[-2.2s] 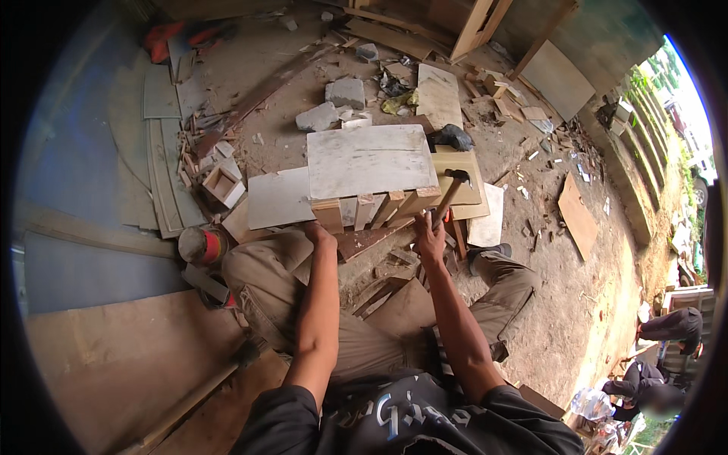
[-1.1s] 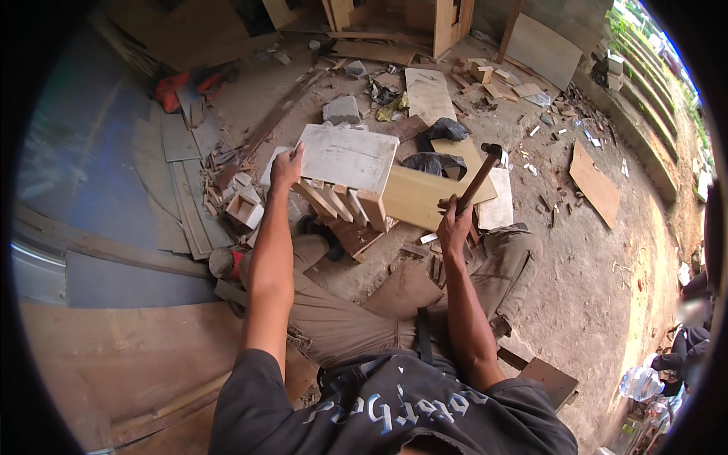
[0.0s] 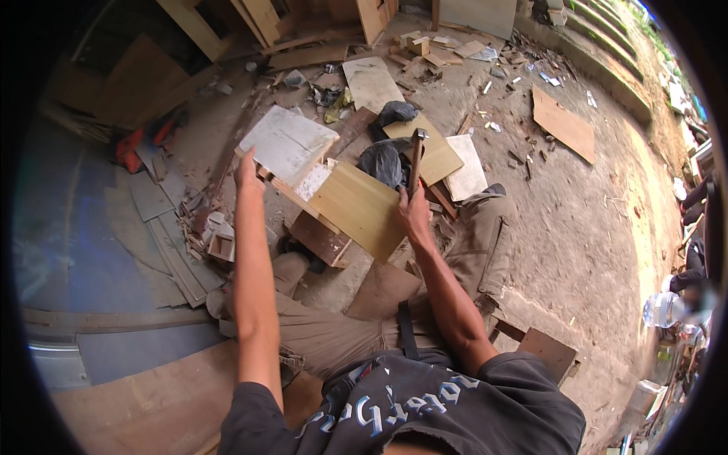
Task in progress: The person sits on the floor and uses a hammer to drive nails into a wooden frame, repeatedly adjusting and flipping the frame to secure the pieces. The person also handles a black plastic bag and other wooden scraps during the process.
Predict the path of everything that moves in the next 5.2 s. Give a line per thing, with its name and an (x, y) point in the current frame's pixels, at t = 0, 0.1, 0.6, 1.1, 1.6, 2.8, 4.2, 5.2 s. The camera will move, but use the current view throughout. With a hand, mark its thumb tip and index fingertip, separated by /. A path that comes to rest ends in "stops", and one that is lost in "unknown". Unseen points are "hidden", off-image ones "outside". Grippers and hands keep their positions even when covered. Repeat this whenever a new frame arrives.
wooden slatted frame with shelf boards: (309, 182) (306, 174) (294, 185) (301, 188) (295, 195) (301, 195) (309, 191) (310, 193)
claw hammer with wooden handle: (415, 165) (405, 170) (344, 232) (389, 204) (396, 192) hidden hidden hidden
left hand: (256, 144)/(259, 147) (254, 136)/(261, 139) (259, 146)/(250, 147) (320, 181)/(289, 149) (290, 196)/(302, 156) (266, 236)/(270, 234) (253, 221)/(252, 224) (256, 263)/(270, 256)
right hand: (401, 188)/(412, 195) (391, 197)/(402, 203) (341, 256)/(347, 263) (377, 221)/(378, 229) (383, 207)/(382, 214) (383, 161)/(390, 174) (361, 160)/(366, 161) (362, 161)/(369, 164)

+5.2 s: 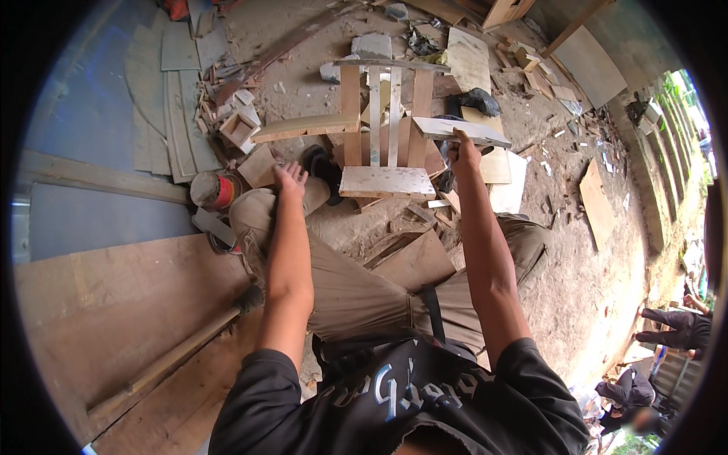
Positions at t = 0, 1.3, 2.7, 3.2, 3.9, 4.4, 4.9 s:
wooden slatted frame with shelf boards: (384, 125) (387, 127) (385, 130) (384, 128) (391, 119) (392, 117) (410, 113)
claw hammer with wooden handle: hidden hidden hidden hidden (469, 165) (471, 187) (475, 185)
left hand: (278, 165)/(293, 163) (310, 125)/(313, 126) (311, 132)/(309, 131) (335, 130)/(335, 128) (342, 140)/(342, 139) (321, 116)/(317, 120) (373, 86)/(409, 63)
right hand: (455, 130)/(459, 136) (455, 131)/(454, 141) (455, 132)/(450, 143) (455, 135)/(453, 144) (454, 145)/(443, 156) (462, 182)/(454, 196) (471, 189)/(462, 196)

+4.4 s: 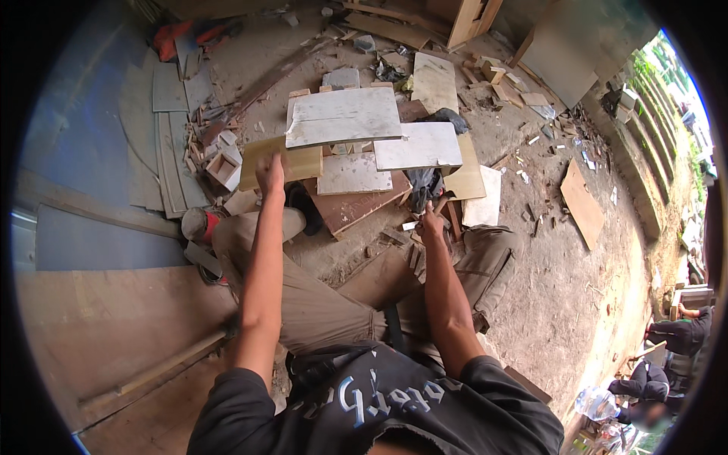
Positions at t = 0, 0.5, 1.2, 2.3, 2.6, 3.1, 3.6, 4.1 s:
wooden slatted frame with shelf boards: (350, 146) (365, 140) (342, 125) (363, 152) (355, 155) (354, 153) (347, 156) (339, 155)
claw hammer with wooden handle: (439, 204) (444, 201) (419, 183) (478, 212) (489, 150) (426, 112) (427, 120) (440, 121)
left hand: (286, 152)/(284, 156) (329, 119)/(358, 93) (316, 98)/(332, 80) (323, 132)/(314, 113) (300, 119)/(306, 127) (298, 127)/(310, 131) (257, 179)/(249, 187) (276, 173)/(266, 167)
right hand: (430, 200)/(424, 215) (440, 206)/(433, 214) (398, 191)/(402, 206) (476, 206)/(458, 212) (465, 159)/(454, 166) (411, 132)/(410, 138) (417, 134)/(414, 149) (437, 137)/(439, 157)

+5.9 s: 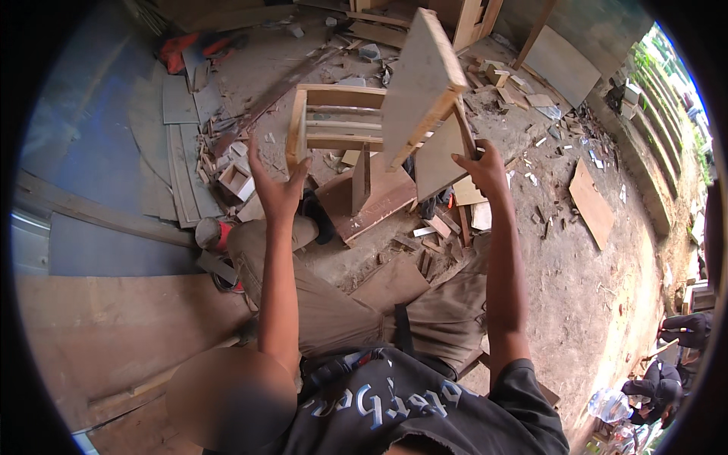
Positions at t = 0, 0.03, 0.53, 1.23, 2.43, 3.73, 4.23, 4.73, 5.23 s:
wooden slatted frame with shelf boards: (381, 131) (378, 129) (368, 147) (356, 154) (357, 158) (379, 129) (355, 153) (344, 159) (346, 151)
claw hammer with wooden handle: (475, 154) (475, 152) (443, 176) (438, 152) (421, 139) (460, 183) (407, 160) (393, 141) (406, 154)
left hand: (310, 162)/(260, 138) (313, 164)/(273, 139) (315, 135)/(325, 104) (335, 149)/(355, 124) (332, 138)/(350, 111) (344, 85)/(353, 66) (319, 152)/(339, 123) (320, 162)/(343, 131) (321, 139)/(342, 112)
right hand: (455, 157)/(470, 147) (458, 159)/(472, 148) (429, 183)/(431, 184) (432, 177)/(432, 184) (420, 161)/(425, 173) (451, 184)/(441, 195) (410, 181)/(411, 180) (396, 169)/(402, 173) (402, 178)/(411, 188)

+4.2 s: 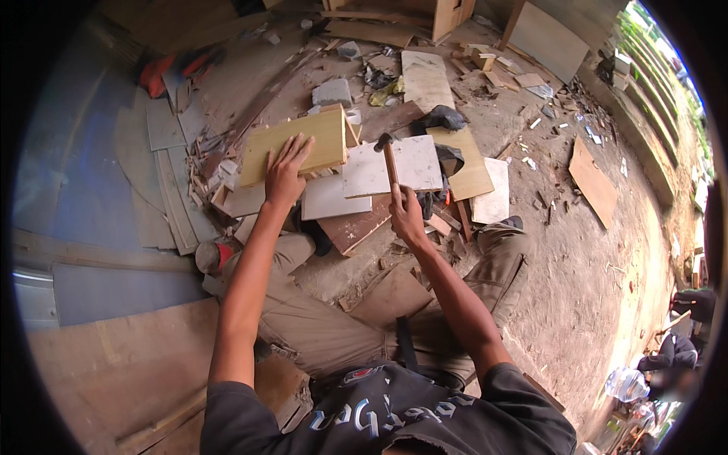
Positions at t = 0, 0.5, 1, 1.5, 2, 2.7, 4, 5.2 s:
wooden slatted frame with shelf boards: (336, 166) (324, 175) (326, 164) (318, 144) (348, 156) (363, 174) (362, 170) (312, 150)
claw hammer with wooden handle: (391, 166) (376, 146) (391, 158) (448, 180) (430, 199) hidden hidden (417, 91)
left hand: (298, 169)/(315, 136) (301, 180)/(320, 146) (299, 155)/(317, 124) (263, 97)/(262, 80) (286, 119)/(282, 113) (296, 127)/(287, 120) (284, 139)/(273, 133) (244, 192)/(242, 188)
right hand: (396, 188)/(398, 185) (381, 175)/(389, 178) (389, 184)/(400, 193) (430, 187)/(424, 198) (407, 189)/(399, 187) (433, 182)/(424, 184) (436, 182)/(426, 179) (405, 121)/(405, 114)

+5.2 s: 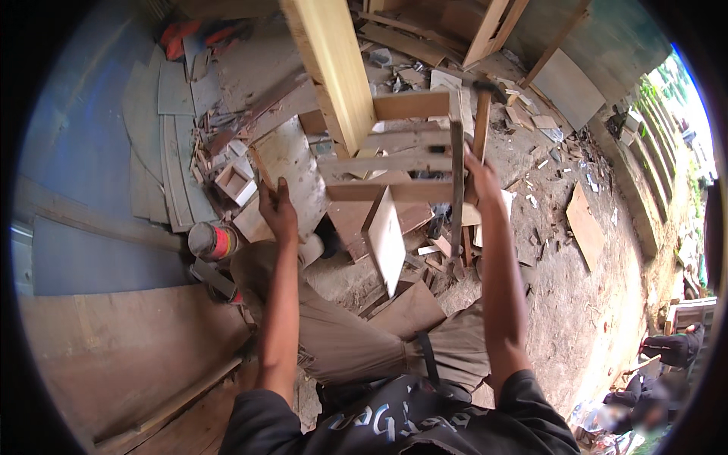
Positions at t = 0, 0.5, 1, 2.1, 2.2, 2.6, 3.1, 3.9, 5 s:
wooden slatted frame with shelf boards: (370, 154) (373, 169) (352, 192) (366, 186) (365, 184) (364, 177) (361, 169) (364, 162) (363, 159)
claw hammer with wooden handle: (481, 125) (377, 79) (327, 111) (469, 183) (468, 184) (458, 186) (423, 191) (428, 173) (428, 168)
left hand: (284, 179)/(279, 175) (332, 203)/(353, 214) (306, 210)/(327, 216) (305, 151)/(303, 146) (312, 146)/(307, 142) (320, 122)/(316, 118) (317, 127)/(308, 131) (332, 167)/(330, 153) (331, 165)/(332, 150)
right hand: (466, 150)/(462, 142) (389, 105)/(400, 97) (349, 134)/(355, 126) (453, 196)/(449, 201) (456, 201)/(451, 206) (445, 211)/(449, 210) (427, 219)/(434, 200) (428, 198)/(435, 185) (428, 192)/(436, 179)

